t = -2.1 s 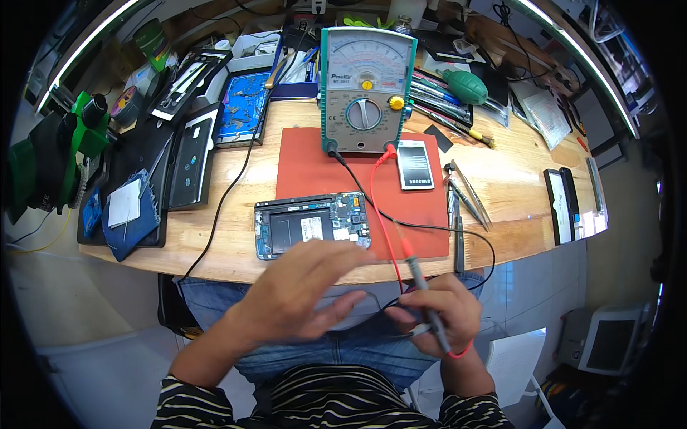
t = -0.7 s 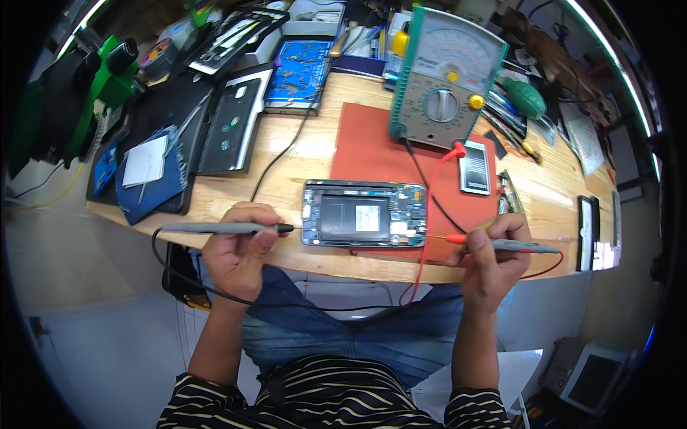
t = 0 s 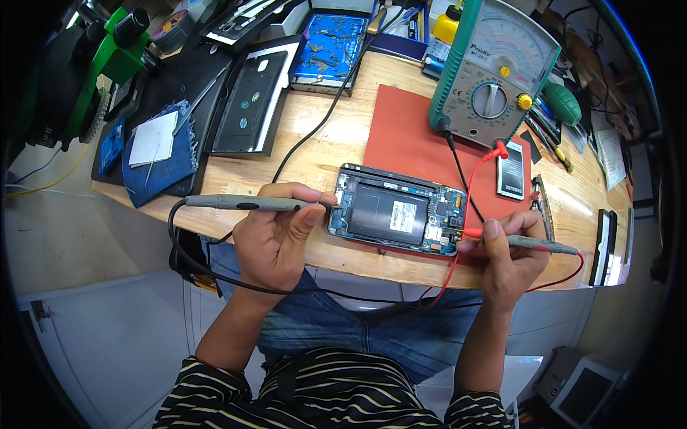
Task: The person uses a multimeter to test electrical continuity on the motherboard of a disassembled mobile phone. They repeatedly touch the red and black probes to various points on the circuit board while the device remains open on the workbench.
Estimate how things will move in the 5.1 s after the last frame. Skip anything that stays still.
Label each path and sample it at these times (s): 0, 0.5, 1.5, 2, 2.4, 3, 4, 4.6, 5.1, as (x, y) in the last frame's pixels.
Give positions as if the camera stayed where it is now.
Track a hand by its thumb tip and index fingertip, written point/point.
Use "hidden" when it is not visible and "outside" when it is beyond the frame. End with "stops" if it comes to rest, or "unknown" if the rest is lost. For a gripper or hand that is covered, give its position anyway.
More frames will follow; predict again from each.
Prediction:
grey multimeter probe with black tip and lead: (259, 204) (258, 216) stops
left hand: (319, 211)/(315, 192) (319, 212)/(314, 196) (324, 217)/(317, 199) (313, 215)/(308, 200) stops
right hand: (492, 220)/(507, 228) (492, 219)/(506, 226) (493, 217)/(507, 226) (487, 222)/(505, 228) (478, 225)/(499, 228) stops

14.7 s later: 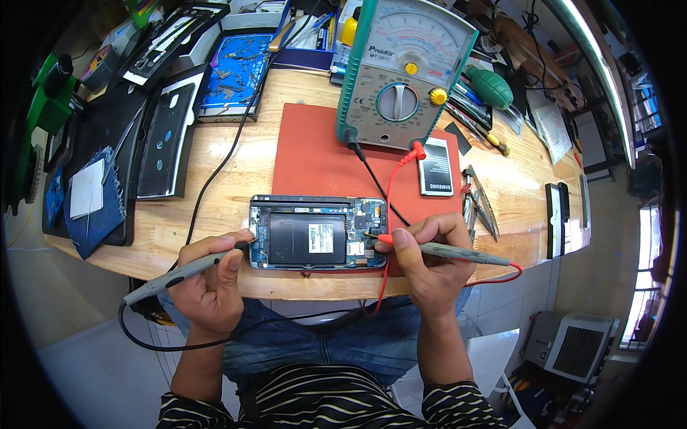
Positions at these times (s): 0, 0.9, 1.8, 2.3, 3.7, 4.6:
grey multimeter probe with red tip and lead: (444, 250) (466, 221) (438, 287) (423, 294) stops
right hand: (398, 234)/(417, 237) (436, 211)/(443, 199) (386, 263)/(417, 261) (375, 265)/(402, 266) (375, 262)/(399, 261) (376, 262)/(402, 259)

